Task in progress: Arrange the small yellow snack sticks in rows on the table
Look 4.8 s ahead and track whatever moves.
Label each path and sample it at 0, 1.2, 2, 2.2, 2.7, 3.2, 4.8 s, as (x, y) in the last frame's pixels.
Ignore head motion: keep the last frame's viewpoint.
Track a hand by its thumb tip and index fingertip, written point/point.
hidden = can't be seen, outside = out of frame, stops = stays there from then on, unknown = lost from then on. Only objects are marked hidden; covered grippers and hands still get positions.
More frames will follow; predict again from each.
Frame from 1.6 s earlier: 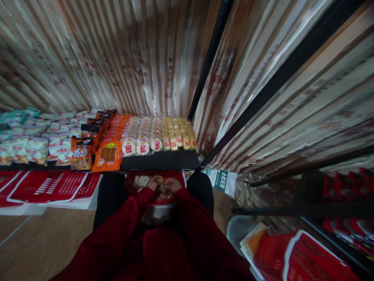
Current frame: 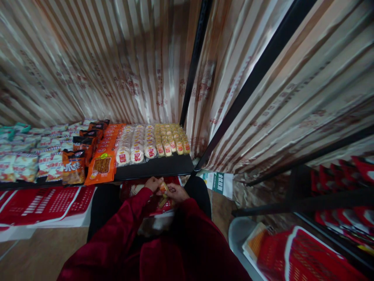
small yellow snack packet: (164, 188) (175, 159) (175, 151) (175, 150) stops
left hand: (163, 178)/(159, 182) (174, 158)/(172, 158) (169, 156)/(172, 149) (166, 156)/(170, 150) (165, 157)/(169, 151) (164, 158)/(169, 151) (167, 179)/(168, 174)
right hand: (163, 193)/(164, 190) (175, 166)/(178, 156) (175, 158)/(177, 154) (175, 157)/(177, 153) (174, 155)/(176, 153) (174, 154)/(174, 153) (169, 175)/(163, 172)

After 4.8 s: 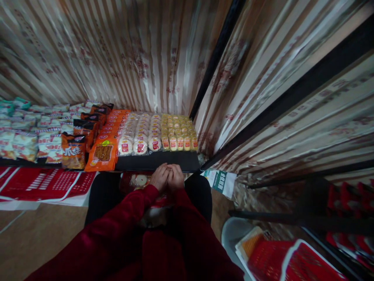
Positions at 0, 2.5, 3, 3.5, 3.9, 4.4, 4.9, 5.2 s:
small yellow snack packet: hidden hidden (159, 183) (158, 182) (163, 180) (166, 180) (167, 164) (166, 154)

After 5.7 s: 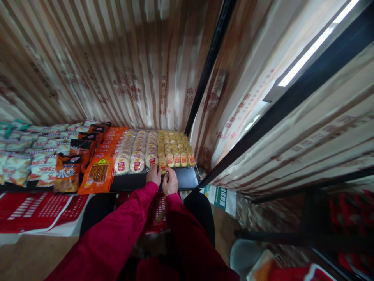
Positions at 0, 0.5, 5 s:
left hand: (160, 170)/(160, 166) (160, 170)/(159, 168) (150, 209)/(154, 203)

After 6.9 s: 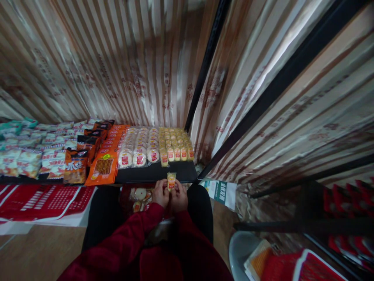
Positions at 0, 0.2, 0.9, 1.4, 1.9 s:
small yellow snack packet: (171, 181) (172, 178) (173, 166) (173, 161) (172, 159)
left hand: (166, 189)/(168, 182) (166, 186)/(169, 177) (168, 174)/(169, 163) (168, 169)/(170, 161) (167, 169)/(170, 162)
right hand: (174, 189)/(174, 181) (174, 186)/(175, 177) (176, 173)/(176, 163) (175, 167)/(176, 159) (174, 167)/(175, 157)

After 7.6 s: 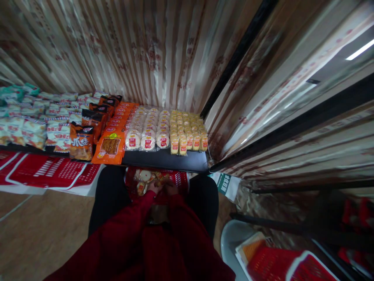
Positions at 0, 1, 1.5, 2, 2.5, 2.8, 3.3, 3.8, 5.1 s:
small yellow snack packet: (164, 180) (164, 180) (170, 182) (175, 181) (181, 176) (185, 172) (192, 162) (193, 155) (192, 148)
right hand: (162, 183)/(163, 182) (167, 183)/(170, 180) (170, 185)/(174, 182) (174, 187)/(178, 182) (181, 184)/(183, 177) (185, 180)/(188, 172) (192, 169)/(195, 161) (193, 162)/(196, 153) (193, 158)/(195, 148)

